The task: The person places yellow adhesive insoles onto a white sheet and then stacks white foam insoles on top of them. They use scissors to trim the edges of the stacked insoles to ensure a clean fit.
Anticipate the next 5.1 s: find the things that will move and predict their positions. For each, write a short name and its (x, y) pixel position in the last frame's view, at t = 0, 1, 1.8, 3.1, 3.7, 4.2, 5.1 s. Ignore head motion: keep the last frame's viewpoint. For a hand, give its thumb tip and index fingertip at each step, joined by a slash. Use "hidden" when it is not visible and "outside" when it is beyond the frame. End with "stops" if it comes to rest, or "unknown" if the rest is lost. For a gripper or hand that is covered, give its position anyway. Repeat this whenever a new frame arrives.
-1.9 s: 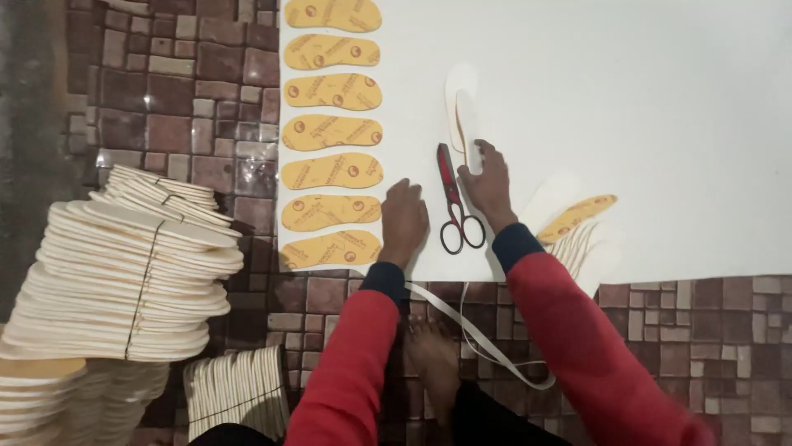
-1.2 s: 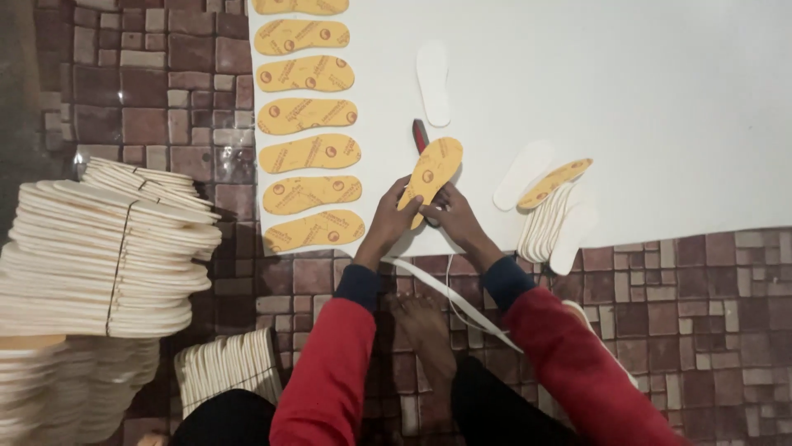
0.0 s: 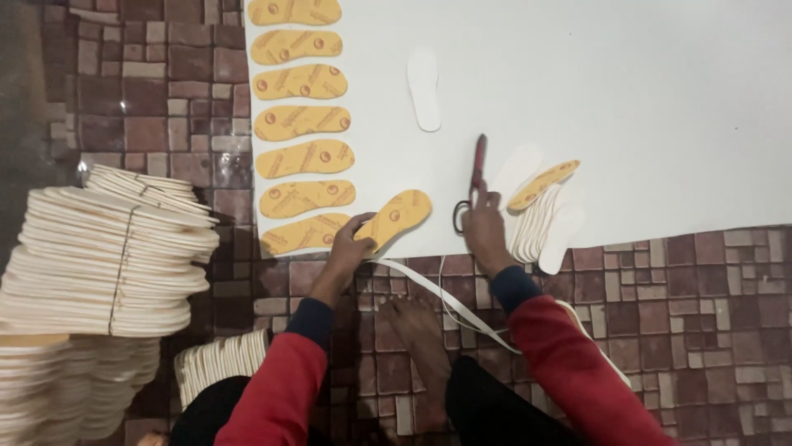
yellow and white insole: (394, 219) (404, 239) (406, 240) stops
yellow and white insole: (424, 89) (424, 89) (424, 89) (425, 89) (420, 124) (416, 187) (410, 201)
left hand: (373, 243)/(374, 213) (363, 243)/(360, 234) (363, 249)/(357, 236) (391, 212)/(388, 208) (365, 165)/(360, 160) (371, 193)/(375, 183) (369, 212)/(362, 197)
right hand: (468, 215)/(481, 181) (440, 252)/(431, 228) (443, 252)/(434, 233) (416, 132)/(431, 108) (436, 148)/(435, 135) (458, 192)/(451, 173) (445, 214)/(443, 194)

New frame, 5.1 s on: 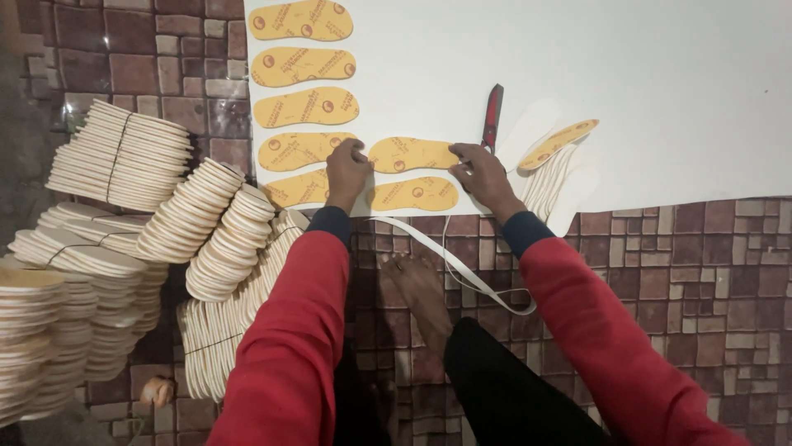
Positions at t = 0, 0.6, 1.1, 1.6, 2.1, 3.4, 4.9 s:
left hand: (371, 166)/(365, 148) (370, 169)/(368, 159) (368, 168)/(367, 159) (369, 169)/(366, 160) (366, 166)/(366, 158) (426, 165)/(425, 164) (319, 208)/(316, 210)
right hand: (452, 168)/(450, 147) (453, 171)/(449, 151) (451, 166)/(451, 148) (453, 166)/(449, 147) (452, 167)/(447, 146) (509, 129)/(550, 105) (511, 127)/(542, 108)

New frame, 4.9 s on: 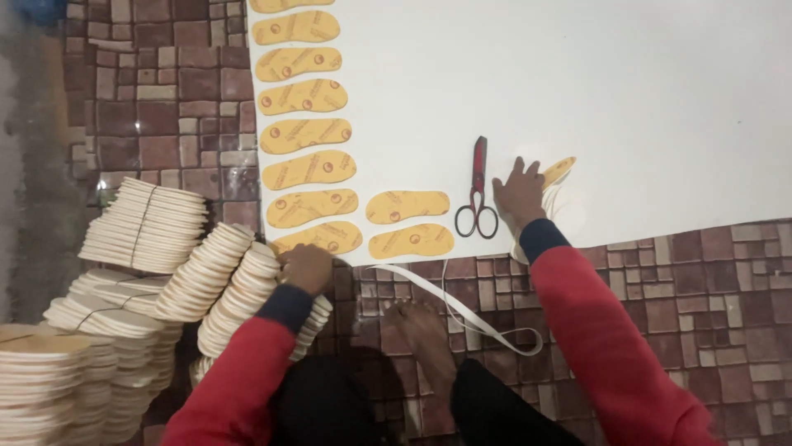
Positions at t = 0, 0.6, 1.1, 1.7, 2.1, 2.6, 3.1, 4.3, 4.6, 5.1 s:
yellow and white insole: (554, 173) (554, 173) (554, 173) (546, 168) (431, 148) (404, 166) stops
left hand: (322, 264)/(319, 265) (313, 301)/(309, 308) (422, 226)/(408, 211) (463, 209)/(452, 210) (395, 155)/(387, 147) (366, 181)/(362, 172) (361, 185)/(357, 177) (364, 185)/(361, 175) (364, 183)/(362, 174) (369, 175)/(364, 161)
right hand: (496, 178)/(523, 159) (491, 182)/(522, 159) (504, 174)/(529, 153) (564, 138)/(572, 125) (465, 145)/(474, 130) (433, 183)/(429, 157) (432, 184)/(430, 167) (434, 182)/(428, 167) (434, 181)/(428, 166) (461, 172)/(467, 152)

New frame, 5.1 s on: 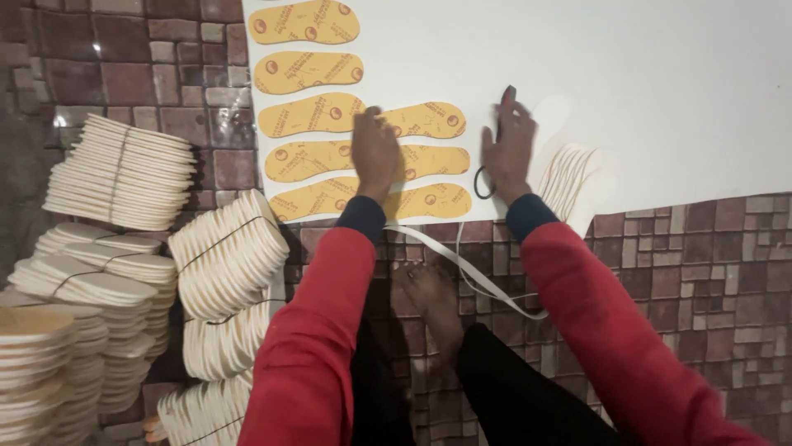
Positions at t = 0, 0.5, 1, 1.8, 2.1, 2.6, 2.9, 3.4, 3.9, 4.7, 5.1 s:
yellow and white insole: (548, 126) (548, 126) (545, 118) (539, 105) (495, 88) (432, 73) (426, 70) stops
left hand: (385, 127)/(380, 110) (421, 150)/(418, 140) (410, 135)/(411, 130) (453, 80)/(453, 73) (468, 69)/(471, 14) (381, 76)/(375, 64) (382, 85)/(375, 69) (373, 93)/(366, 73) (379, 91)/(372, 80) stops
right hand: (486, 129)/(496, 106) (492, 153)/(511, 137) (487, 141)/(511, 131) (520, 115)/(554, 69) (487, 81)/(481, 21) (463, 84)/(465, 59) (463, 87)/(468, 61) (461, 91)/(462, 68) stops

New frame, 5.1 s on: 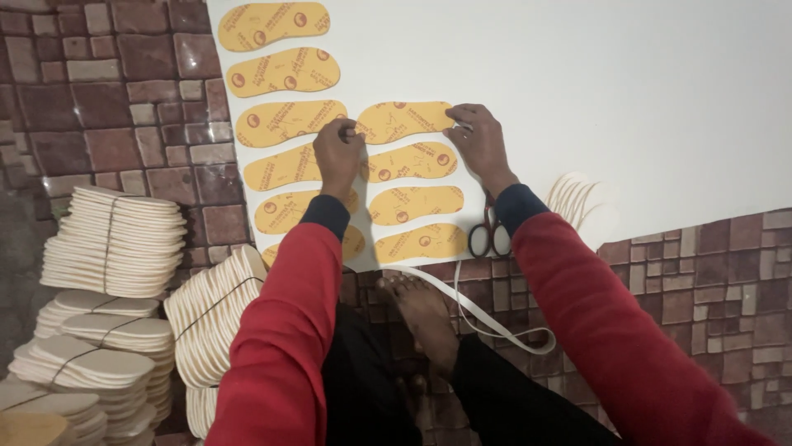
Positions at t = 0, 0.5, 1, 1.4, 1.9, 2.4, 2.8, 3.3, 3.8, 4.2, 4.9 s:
small stack of white insoles: (579, 208) (579, 208) (579, 208) (579, 208) (579, 208) (579, 208) (579, 208) (581, 227) (567, 187) (536, 179) (544, 173)
left hand: (361, 137)/(354, 126) (359, 136)/(354, 126) (360, 134)/(355, 124) (359, 132)/(354, 123) (358, 134)/(353, 125) (428, 130)/(430, 126) (533, 186)/(526, 172) (563, 227)/(540, 204) (571, 173)/(533, 157) (551, 163)/(500, 144) (565, 176)/(515, 139)
right hand: (444, 131)/(447, 111) (444, 131)/(447, 110) (444, 131)/(449, 109) (445, 129)/(450, 107) (445, 126)/(449, 106) (466, 148)/(467, 123) (616, 189)/(680, 180) (598, 213)/(585, 220) (598, 172)/(575, 180) (561, 190)/(584, 183) (580, 188)/(592, 176)

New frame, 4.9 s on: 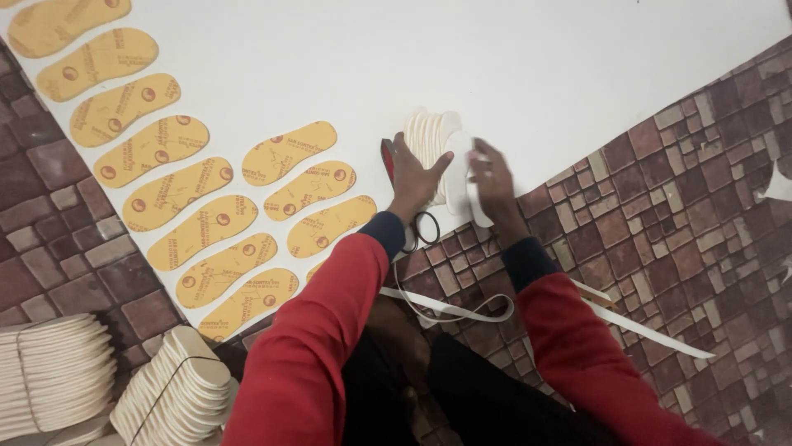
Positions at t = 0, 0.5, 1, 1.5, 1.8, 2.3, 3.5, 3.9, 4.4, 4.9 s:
small stack of white insoles: (433, 154) (433, 153) (430, 155) (427, 155) (429, 153) (426, 153) (426, 152) (433, 152) (447, 145) (448, 143)
white foam insole: hidden hidden hidden hidden hidden (438, 153) (500, 148) stops
left hand: (449, 150)/(397, 131) (432, 151)/(398, 134) (420, 154)/(419, 153) (420, 153)/(419, 156) (415, 147)/(416, 153) (400, 151)/(402, 152) (411, 164)/(398, 155) (416, 169)/(407, 155) (439, 159)/(410, 135) (399, 170)/(388, 154)
right hand: (470, 156)/(480, 140) (444, 163)/(470, 135) (436, 159)/(460, 131) (439, 158)/(457, 126) (439, 154)/(456, 119) (431, 152)/(445, 117) (459, 149)/(469, 136) (430, 168)/(461, 127) (447, 155)/(450, 128) (432, 170)/(442, 134)

